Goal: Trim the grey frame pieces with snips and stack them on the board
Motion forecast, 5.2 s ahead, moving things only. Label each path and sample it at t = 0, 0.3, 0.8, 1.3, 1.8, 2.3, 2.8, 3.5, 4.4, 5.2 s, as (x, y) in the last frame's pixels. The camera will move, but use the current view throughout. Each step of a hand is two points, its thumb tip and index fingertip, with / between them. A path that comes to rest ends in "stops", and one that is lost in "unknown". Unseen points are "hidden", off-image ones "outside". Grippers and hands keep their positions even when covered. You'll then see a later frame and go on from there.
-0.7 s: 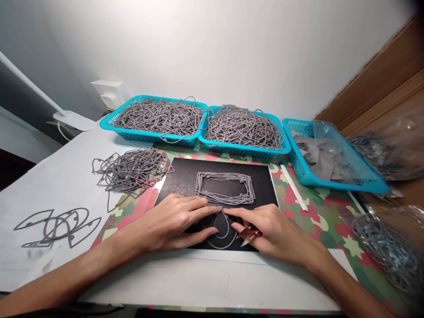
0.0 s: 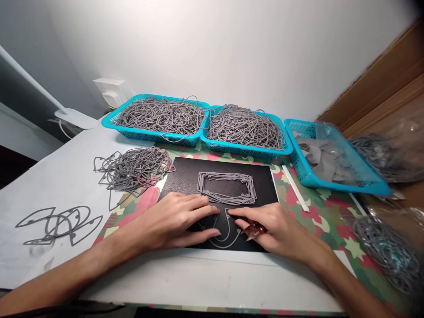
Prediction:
red-handled snips: (254, 231) (253, 231) (251, 232) (251, 232) (260, 225) (250, 228) (259, 223) (263, 216) (261, 216) (271, 193)
grey frame piece: (223, 232) (223, 231) (221, 232) (222, 231) (222, 226) (222, 227) (222, 225) (224, 221) (227, 219) (228, 185)
left hand: (220, 230)/(217, 215) (218, 231)/(218, 212) (219, 233)/(220, 210) (219, 232)/(221, 210) (207, 207)/(204, 211) (211, 220)/(218, 211) (208, 204)/(205, 206) (201, 205)/(196, 211) (204, 200)/(200, 203) (205, 175)/(203, 180)
right hand: (240, 223)/(227, 216) (238, 225)/(221, 213) (238, 227)/(220, 212) (237, 226)/(220, 211) (245, 219)/(234, 217) (241, 224)/(221, 212) (246, 215)/(235, 215) (250, 216)/(252, 218) (264, 212)/(256, 217) (253, 184)/(252, 188)

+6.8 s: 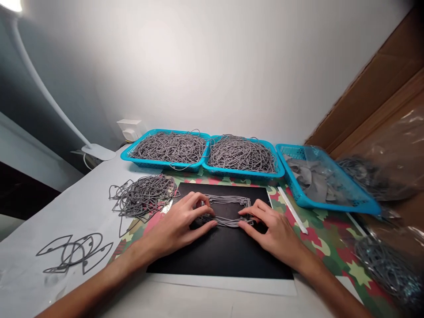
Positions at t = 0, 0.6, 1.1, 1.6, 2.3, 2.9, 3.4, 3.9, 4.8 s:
red-handled snips: (253, 221) (259, 220) (260, 220) (259, 221) (262, 239) (255, 240) (272, 228) (268, 237) (266, 239)
grey frame piece: hidden hidden (136, 187) (100, 141) (213, 222) (230, 220) (225, 243) (226, 249) (225, 250)
left hand: (213, 221)/(214, 219) (165, 188)/(160, 192) (139, 162)/(139, 164) (83, 98)/(77, 97) (222, 201)/(216, 201) (234, 216)/(230, 219) (211, 218)/(204, 226) (199, 223)/(200, 226) (197, 228)/(196, 232)
right hand: (241, 220)/(240, 219) (249, 217)/(246, 219) (250, 217)/(247, 218) (250, 217)/(247, 220) (245, 238)/(230, 225) (233, 241)/(227, 201) (244, 233)/(247, 231) (250, 247)/(256, 242) (251, 239)/(254, 246)

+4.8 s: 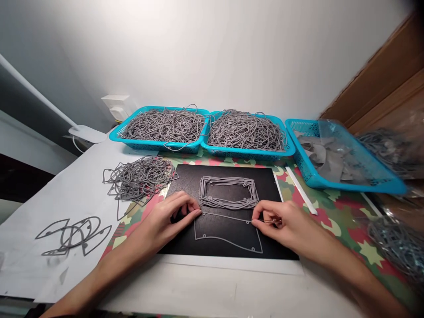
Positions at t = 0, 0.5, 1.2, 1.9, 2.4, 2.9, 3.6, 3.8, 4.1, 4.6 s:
red-handled snips: (272, 221) (270, 223) (272, 223) (269, 219) (278, 205) (270, 186) (268, 188) stops
grey frame piece: (228, 231) (228, 233) (229, 235) (228, 233) (227, 221) (228, 191) (228, 193) hidden hidden hidden
left hand: (197, 211)/(197, 214) (199, 214)/(198, 219) (195, 217)/(209, 217) (199, 216)/(196, 223) (199, 203)/(197, 210) (205, 172)/(200, 181) (164, 162)/(159, 169) (164, 174)/(157, 175) (160, 172)/(157, 178) (63, 117)/(85, 126)
right hand: (255, 220)/(258, 227) (258, 224)/(261, 228) (259, 225)/(262, 228) (256, 214)/(261, 224) (257, 200)/(259, 205) (251, 177)/(250, 183) (258, 181)/(252, 182) (258, 182)/(253, 183) stops

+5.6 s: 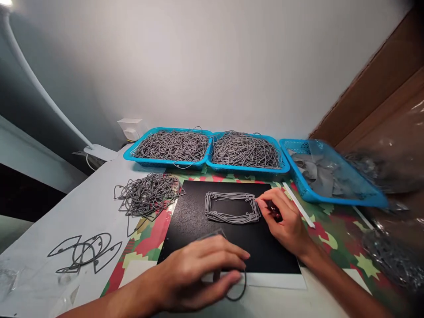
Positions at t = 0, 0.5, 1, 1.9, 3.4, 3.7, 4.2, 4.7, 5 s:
red-handled snips: (274, 211) (256, 254) (255, 250) (256, 250) (279, 238) (279, 232) (273, 235) (275, 230) (278, 233)
grey frame piece: (224, 265) (220, 260) (228, 265) (228, 269) (235, 251) stops
left hand: (235, 276)/(247, 271) (199, 249)/(187, 240) (214, 271)/(206, 265) (209, 269)/(200, 263) (208, 234)/(201, 238) (209, 231)/(201, 236) (208, 233)/(204, 238) (210, 225)/(205, 233) (212, 228)/(206, 235)
right hand: (261, 204)/(258, 209) (235, 249)/(239, 248) (253, 238)/(249, 251) (257, 240)/(250, 248) (259, 241)/(269, 247) (273, 230)/(269, 235) (272, 236)/(265, 239) (273, 228)/(265, 232) (270, 235)/(267, 235)

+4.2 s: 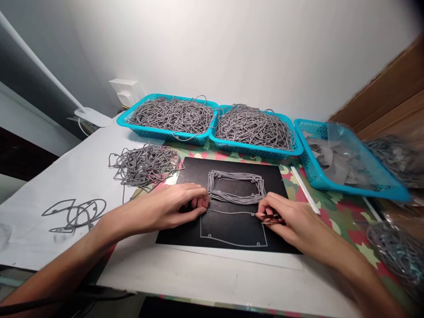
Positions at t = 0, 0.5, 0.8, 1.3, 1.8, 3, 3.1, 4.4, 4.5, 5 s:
red-handled snips: (273, 217) (277, 212) (280, 216) (277, 225) (280, 218) (255, 220) (256, 217) (258, 217) (257, 218) (257, 212)
grey frame piece: (233, 228) (232, 224) (233, 225) (236, 228) (238, 229) (231, 218) (233, 218) (239, 221) stops
left hand: (206, 209)/(202, 214) (208, 201)/(203, 209) (211, 204)/(204, 211) (209, 229)/(203, 222) (212, 227)/(207, 230) (222, 213)/(223, 213) (222, 214)/(223, 215) (237, 214)/(232, 212) (237, 213)/(234, 214) (234, 204)/(232, 212)
right hand: (272, 218)/(265, 220) (275, 211)/(266, 214) (271, 217)/(268, 216) (271, 226)/(268, 226) (260, 213)/(266, 217) (231, 221)/(230, 218) (230, 218)/(229, 221) (235, 213)/(236, 220) (235, 213)/(235, 219) (246, 210)/(236, 195)

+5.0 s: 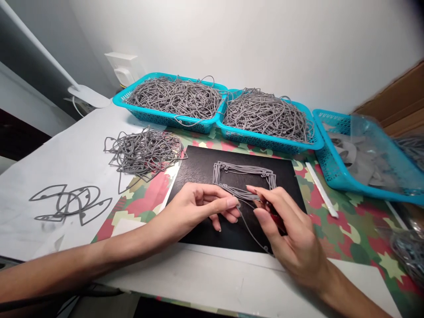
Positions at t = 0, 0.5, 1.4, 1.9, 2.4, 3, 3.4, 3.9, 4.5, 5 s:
red-handled snips: (272, 212) (253, 206) (249, 206) (247, 207) (247, 207) (260, 203) (288, 211) (284, 224) (309, 207) (301, 183)
grey frame piece: (250, 223) (247, 218) (248, 220) (246, 221) (246, 222) (251, 223) (250, 239) (238, 236) (241, 213) (247, 183)
left hand: (245, 201)/(240, 210) (237, 195)/(238, 201) (239, 196)/(241, 204) (239, 198)/(240, 212) (239, 198)/(240, 214) (240, 198)/(238, 212) (241, 265)/(221, 262) (221, 240)/(211, 235) (217, 206)/(223, 196) (224, 170)/(220, 180)
right hand: (258, 209)/(246, 191) (254, 212)/(242, 191) (252, 211)/(242, 195) (252, 212)/(242, 196) (253, 213)/(243, 198) (260, 205)/(250, 193) (261, 202)/(272, 214) (272, 220)/(279, 226) (286, 200)/(282, 199) (280, 171)/(276, 176)

